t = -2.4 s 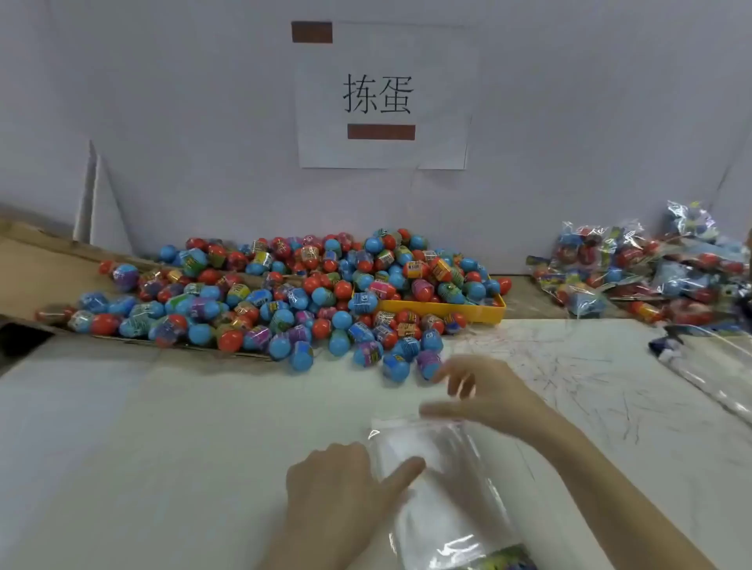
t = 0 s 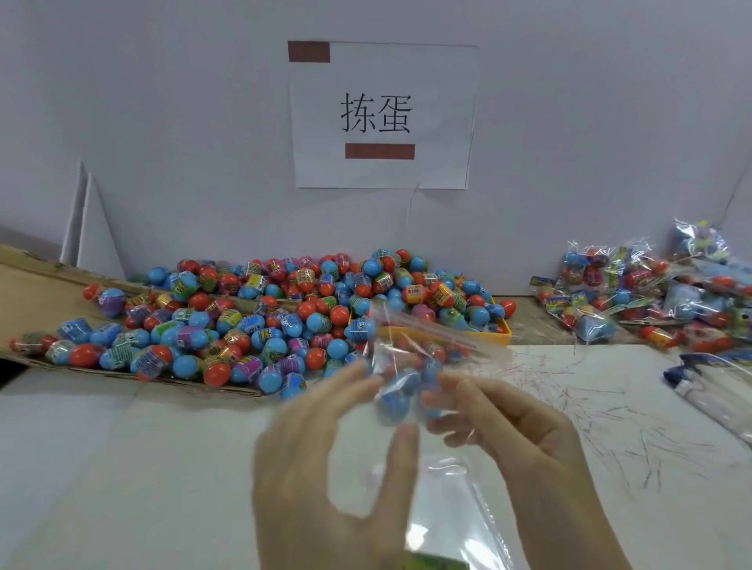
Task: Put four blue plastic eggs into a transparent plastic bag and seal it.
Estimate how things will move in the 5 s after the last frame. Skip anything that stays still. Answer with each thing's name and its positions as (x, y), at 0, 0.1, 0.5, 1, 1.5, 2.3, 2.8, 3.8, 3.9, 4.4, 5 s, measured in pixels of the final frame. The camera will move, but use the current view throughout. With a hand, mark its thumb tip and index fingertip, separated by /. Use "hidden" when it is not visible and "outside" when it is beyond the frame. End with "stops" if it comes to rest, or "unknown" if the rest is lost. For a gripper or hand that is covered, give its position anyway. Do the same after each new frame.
clear plastic bag with colorful header: (425, 435) (418, 441) (377, 480) (352, 480) (346, 504) (362, 505) (367, 520) (368, 482) (367, 483) (366, 489) (359, 501)
blue egg with purple label: (431, 403) (431, 403) (431, 403) (446, 345) (401, 378) (374, 430) (350, 530) (344, 492) (345, 496) (344, 505) (340, 509)
blue egg with blue label: (392, 405) (392, 405) (392, 405) (392, 405) (392, 405) hidden hidden (352, 377) (347, 392) (365, 442) (368, 500)
right hand: (462, 406)/(429, 388) (459, 410)/(426, 389) (446, 338)/(442, 344) (434, 355)/(437, 323) (406, 404)/(383, 358) (395, 427)/(371, 396) (345, 534)/(332, 467) (352, 394)/(355, 358) (347, 409)/(345, 371) (373, 431)/(335, 416) (342, 482)/(362, 467)

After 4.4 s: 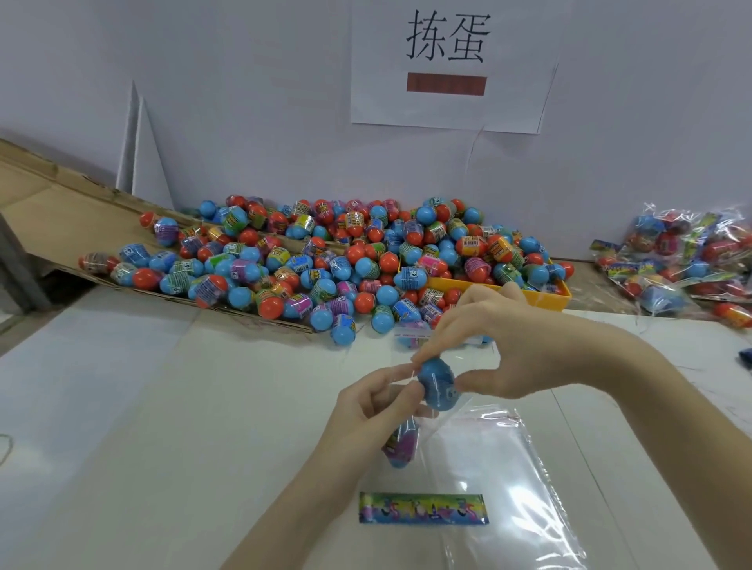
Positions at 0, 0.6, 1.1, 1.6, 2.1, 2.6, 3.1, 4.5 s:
blue egg with blue label: (437, 383) (436, 439) (442, 444) (448, 439) (447, 437) (446, 438) (435, 452) (444, 454)
blue egg with blue label: (460, 332) (460, 332) (460, 332) (482, 294) (429, 349) (415, 371) (398, 405) (409, 404)
blue egg with blue and yellow label: (485, 329) (485, 329) (485, 329) (485, 329) (485, 329) (485, 329) (485, 329) (440, 369)
left hand: (419, 387)/(428, 364) (405, 371)/(423, 363) (407, 378)/(419, 367) (409, 378)/(421, 364) (417, 387)/(422, 358) (426, 391)/(425, 366) (417, 387)/(415, 368) (424, 386)/(422, 363)
right hand: (434, 376)/(395, 357) (404, 420)/(416, 409) (448, 339)/(458, 309) (482, 281)/(476, 283) (411, 345)/(394, 304) (400, 365)/(395, 346) (481, 279)/(477, 279) (436, 369)/(395, 343)

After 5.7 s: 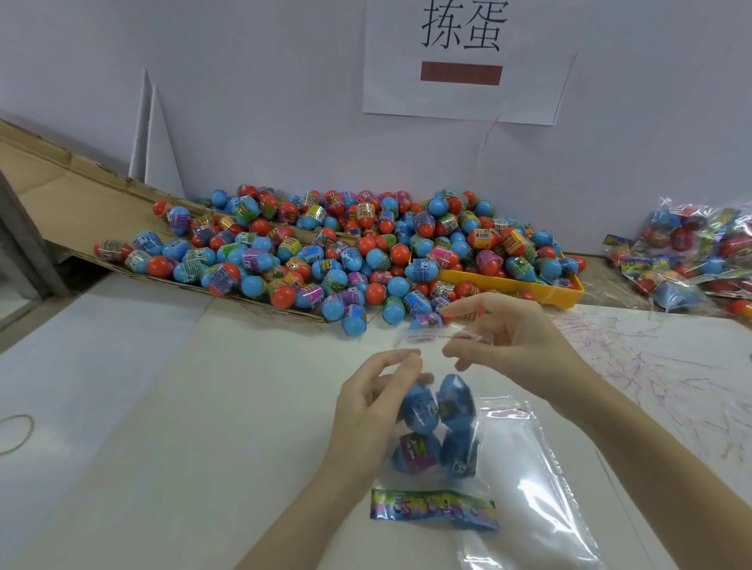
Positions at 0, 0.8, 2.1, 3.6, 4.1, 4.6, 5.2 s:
clear plastic bag with colorful header: (436, 431) (428, 442) (445, 439) (462, 444) (461, 447) (461, 451) (468, 463)
blue egg with purple label: (416, 452) (408, 459) (423, 459) (436, 458) (433, 460) (429, 461) (437, 467)
blue egg with blue label: (459, 451) (449, 451) (462, 442) (476, 446) (474, 450) (472, 454) (478, 459)
blue egg with blue and yellow label: (456, 401) (439, 405) (448, 395) (459, 401) (459, 405) stops
left hand: (415, 356)/(425, 351) (394, 350)/(417, 375) (376, 356)/(409, 361) (429, 391)/(424, 368) (414, 383)/(431, 382) (407, 393)/(408, 391) (400, 396)/(412, 396)
right hand: (437, 345)/(435, 313) (397, 346)/(400, 353) (617, 314)/(644, 278) (478, 363)/(455, 365) (483, 389)/(461, 380) (488, 398)/(465, 382) (484, 390)/(480, 385)

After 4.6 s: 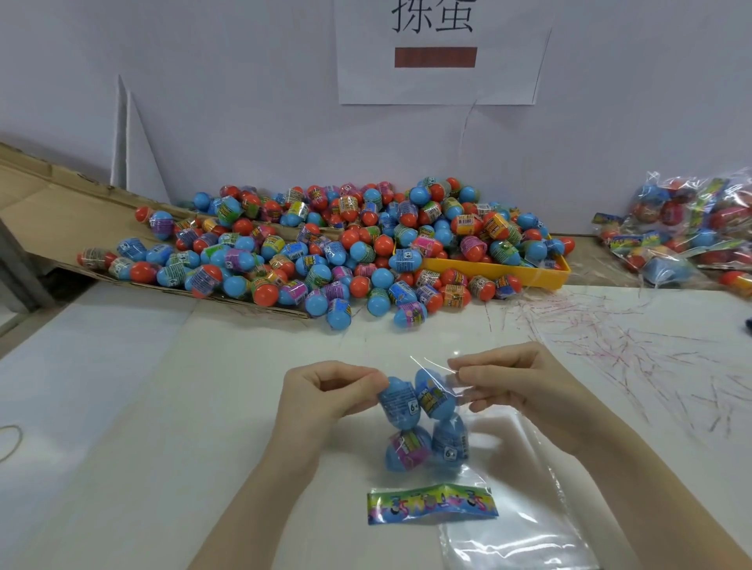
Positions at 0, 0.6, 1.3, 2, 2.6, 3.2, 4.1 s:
clear plastic bag with colorful header: (428, 437) (436, 447) (442, 473) (443, 476) (441, 471) (467, 458) (728, 244)
blue egg with purple label: (408, 449) (418, 454) (421, 484) (426, 485) (423, 482) (443, 465) hidden
blue egg with blue label: (450, 440) (458, 445) (463, 466) (466, 465) (466, 464) (494, 453) hidden
blue egg with blue label: (399, 403) (404, 407) (405, 433) (409, 433) (409, 425) (426, 408) hidden
blue egg with blue and yellow label: (435, 394) (439, 397) (440, 419) (441, 418) (440, 409) (464, 398) hidden
left hand: (386, 384)/(386, 381) (381, 386)/(390, 386) (379, 425)/(384, 417) (400, 429)/(391, 411) (437, 444)/(430, 382) (380, 356)/(416, 387) (351, 325)/(334, 289)
right hand: (465, 383)/(443, 369) (464, 376)/(457, 371) (477, 401)/(467, 392) (505, 364)/(499, 370) (413, 432)/(401, 401) (483, 404)/(453, 384) (518, 394)/(512, 263)

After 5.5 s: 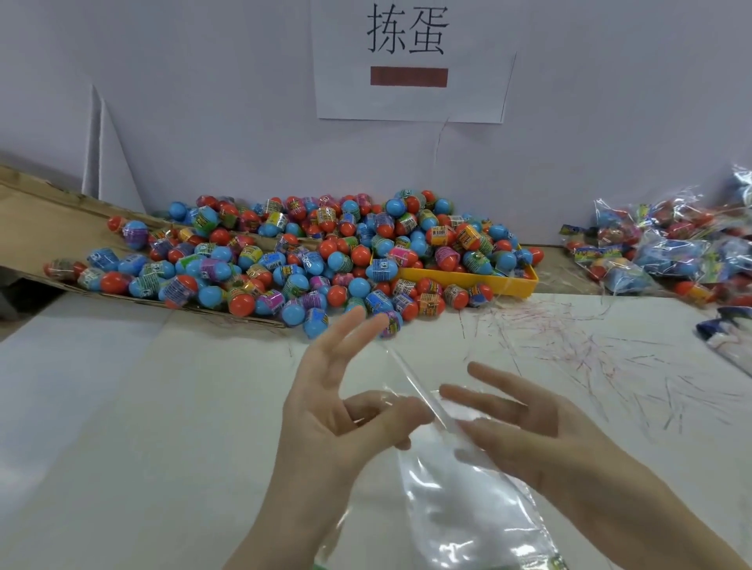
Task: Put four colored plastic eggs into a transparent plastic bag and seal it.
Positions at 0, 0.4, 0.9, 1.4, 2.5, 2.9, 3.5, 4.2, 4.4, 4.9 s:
clear plastic bag with colorful header: (394, 458) (436, 441) (478, 426) (420, 427) (384, 438) (386, 440) (386, 435) (396, 447) (398, 432) (391, 416)
blue egg with purple label: (388, 323) (388, 323) (388, 323) (388, 323) (393, 328) (410, 354) (378, 385) (379, 446) (378, 425) (372, 416)
red egg with blue label: (405, 307) (405, 307) (405, 307) (405, 307) (405, 307) (405, 307) (405, 307) (405, 307) (405, 307) (408, 290)
left hand: (462, 436)/(383, 302) (447, 456)/(374, 303) (440, 380)/(391, 352) (393, 370)/(413, 365) (395, 400)/(383, 371) (407, 414)/(396, 372) (421, 403)/(409, 370) (419, 432)/(404, 379) (416, 434)/(408, 412) (402, 408)/(402, 391)
right hand: (478, 480)/(450, 350) (503, 491)/(446, 390) (474, 435)/(474, 402) (518, 365)/(474, 332) (376, 334)/(373, 313) (398, 350)/(371, 321) (363, 373)/(363, 361) (371, 430)/(377, 420) (376, 347)/(378, 333) (406, 297)/(405, 265)

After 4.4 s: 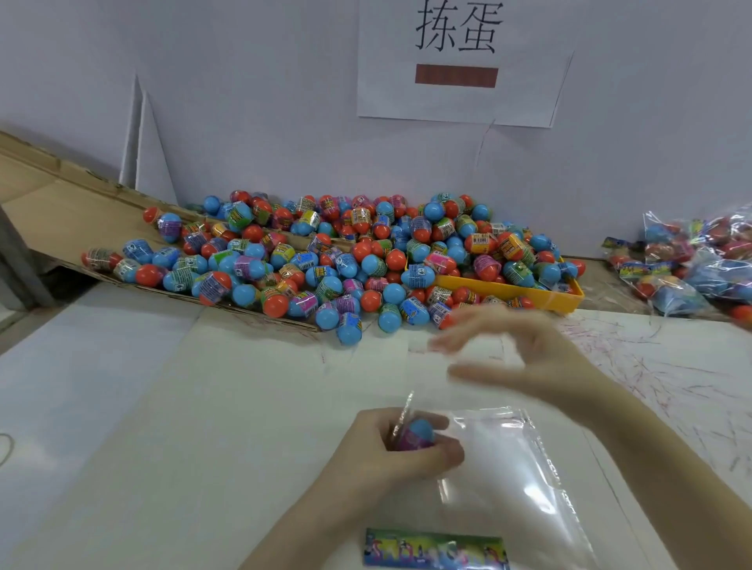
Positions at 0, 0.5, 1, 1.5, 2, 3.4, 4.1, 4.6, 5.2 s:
clear plastic bag with colorful header: (444, 456) (437, 437) (436, 439) (446, 446) (450, 448) (440, 455) (442, 444) (443, 440) (439, 456)
blue egg with purple label: (415, 442) (409, 431) (409, 429) (419, 436) (420, 448) (419, 455) (415, 452) (420, 454) (421, 474)
red egg with blue label: (441, 315) (448, 299) (471, 310) (460, 359) (467, 342) (462, 439) (449, 424) (454, 427) (461, 446)
red egg with orange label: (470, 316) (470, 316) (470, 316) (470, 316) (470, 316) (470, 316) (491, 301) (450, 358) (421, 416)
left hand: (465, 460)/(452, 433) (447, 429)/(446, 410) (453, 425)/(434, 384) (462, 447)/(449, 397) (458, 460)/(456, 401) (458, 436)/(456, 397) (445, 422)/(441, 389) (450, 425)/(445, 385) (459, 426)/(455, 410)
right hand: (432, 365)/(431, 350) (444, 306)/(444, 273) (481, 340)/(472, 267) (436, 395)/(440, 339) (458, 368)/(439, 321) (466, 374)/(450, 409) (486, 273)/(488, 259) (436, 343)/(417, 318) (430, 382)/(408, 385)

